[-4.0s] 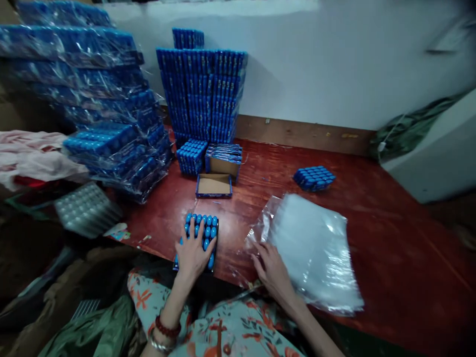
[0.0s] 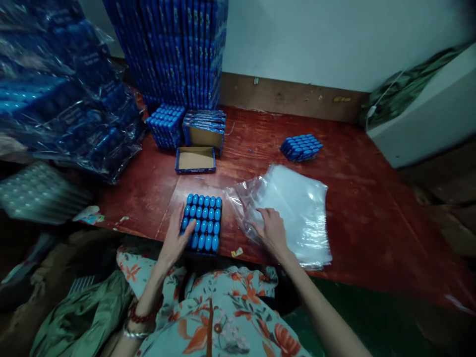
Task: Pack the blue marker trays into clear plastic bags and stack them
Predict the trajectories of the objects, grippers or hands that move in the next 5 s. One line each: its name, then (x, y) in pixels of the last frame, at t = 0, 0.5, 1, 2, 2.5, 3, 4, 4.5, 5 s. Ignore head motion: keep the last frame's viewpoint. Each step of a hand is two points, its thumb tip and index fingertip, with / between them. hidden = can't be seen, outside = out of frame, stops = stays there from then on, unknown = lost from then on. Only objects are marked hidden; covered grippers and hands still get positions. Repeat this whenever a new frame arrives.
boxed tray of blue markers: (202, 224) (202, 224) (202, 224) (202, 224) (202, 224) (210, 254) (210, 247) stops
clear plastic bag: (264, 209) (266, 204) (279, 213) (211, 144) (197, 175) (186, 194) (196, 194) (192, 212) (195, 232)
left hand: (192, 219)/(183, 202) (224, 213)/(229, 189) unknown
right hand: (254, 220)/(257, 215) (257, 201)/(255, 209) (266, 204)/(262, 193) (247, 152)/(246, 153) (218, 189)/(218, 195) (221, 209)/(219, 212) (225, 211)/(226, 205) (242, 249)/(229, 247) (245, 278)/(242, 284)

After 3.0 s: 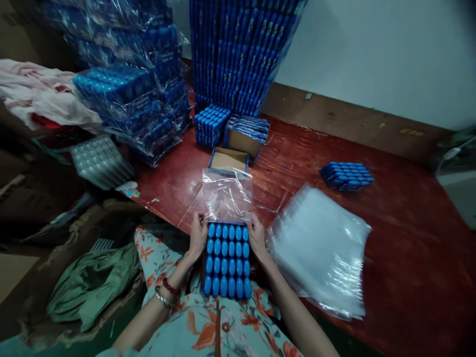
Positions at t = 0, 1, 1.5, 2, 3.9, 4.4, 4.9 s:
boxed tray of blue markers: (227, 260) (229, 253) (230, 253) (229, 253) (224, 220) (217, 212) (226, 203)
clear plastic bag: (227, 196) (236, 199) (232, 222) (229, 242) (229, 204) (228, 198) (234, 204)
left hand: (207, 218)/(205, 219) (211, 217)/(210, 218) (199, 259)/(211, 258) (194, 288)/(205, 291) (212, 164)/(224, 172) (192, 158)/(208, 164) (231, 231)/(247, 231)
right hand: (247, 218)/(243, 221) (251, 222)/(252, 216) (263, 267)/(250, 260) (263, 299)/(257, 304) (249, 127)/(243, 132) (266, 244)/(245, 227) (241, 203)/(231, 186)

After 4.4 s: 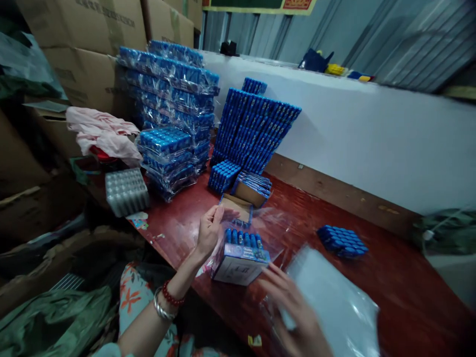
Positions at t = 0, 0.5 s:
left hand: (224, 205)/(232, 211) (246, 280)/(262, 282)
right hand: (280, 300)/(265, 276) (250, 252)/(243, 233)

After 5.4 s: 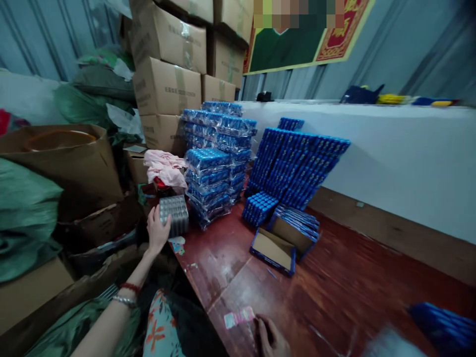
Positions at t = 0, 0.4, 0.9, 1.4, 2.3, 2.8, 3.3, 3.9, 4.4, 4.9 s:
shallow blue cardboard box: (273, 251) (273, 251) (273, 251) (273, 251) (280, 257) (279, 326) (286, 331) (286, 331) (286, 331) (273, 335)
tray of blue markers: (260, 204) (260, 204) (260, 204) (260, 204) (258, 205) (231, 236) (229, 244) (265, 274) (270, 305) (263, 306)
tray of blue markers: (257, 218) (257, 218) (257, 218) (257, 218) (255, 219) (227, 258) (225, 265) (225, 255) stops
bunch of nested blue cardboard boxes: (293, 231) (293, 231) (294, 230) (298, 244) stops
left hand: (169, 214)/(160, 205) (179, 223)/(178, 214) (209, 264)/(217, 255) (255, 242)/(244, 222) (259, 228)/(237, 209) (238, 268)/(206, 247) (237, 279)/(201, 246) (263, 319)/(232, 270) (275, 356)/(250, 294) (268, 354)/(249, 300)
right hand: (260, 318)/(255, 317) (266, 314)/(262, 308) (315, 242)/(317, 233) (322, 254)/(328, 244) (280, 297)/(271, 283) outside/(254, 339) (257, 259)/(253, 254) (288, 255)/(282, 259) (304, 297)/(299, 285) unknown

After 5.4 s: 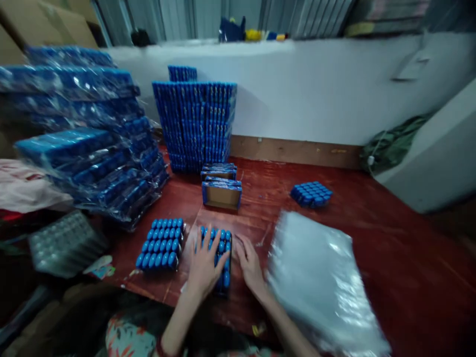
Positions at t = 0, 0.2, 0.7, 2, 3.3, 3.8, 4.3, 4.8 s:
shallow blue cardboard box: (216, 278) (216, 278) (216, 278) (216, 278) (216, 278) (216, 278) (232, 333) (231, 338)
tray of blue markers: (213, 258) (211, 261) (211, 261) (211, 261) (211, 261) (211, 261) (230, 317) (229, 323)
clear plastic bag: hidden (317, 279) (317, 279) (309, 283) (261, 291) (216, 224) (212, 243) (211, 244)
left hand: (222, 257)/(219, 236) (226, 252)/(224, 233) (231, 265)/(234, 245) (263, 276)/(274, 282) (217, 253)/(215, 255) (199, 219)/(204, 222) unknown
right hand: (239, 247)/(235, 238) (278, 275)/(275, 268) (307, 276)/(307, 286) (284, 274)/(285, 273) (278, 269)/(277, 275) (237, 219)/(233, 212) (235, 258)/(230, 254) (237, 267)/(229, 259)

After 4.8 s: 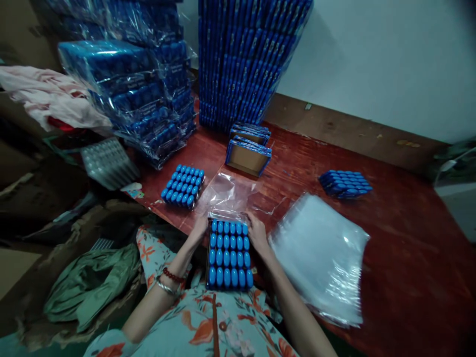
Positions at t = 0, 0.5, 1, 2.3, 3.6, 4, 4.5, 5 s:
shallow blue cardboard box: (228, 264) (226, 266) (226, 266) (228, 262) (231, 224) (226, 222) (222, 223) (217, 215)
tray of blue markers: (229, 255) (227, 259) (226, 259) (228, 253) (233, 209) (229, 202) (225, 206) (219, 200)
clear plastic bag: (228, 196) (225, 197) (226, 196) (228, 239) (240, 197) (234, 188) (231, 200) (231, 194)
left hand: (212, 208)/(218, 211) (211, 218)/(215, 219) (212, 218)/(212, 222) (193, 278)/(200, 285) (211, 171)/(217, 173) (214, 155)/(219, 156) (217, 162)/(226, 165) (204, 159)/(213, 167)
right hand: (246, 221)/(240, 213) (248, 219)/(247, 215) (246, 223)/(245, 218) (265, 283)/(261, 286) (287, 180)/(276, 187) (279, 155)/(280, 149) (232, 140)/(231, 143) (283, 233)/(277, 219)

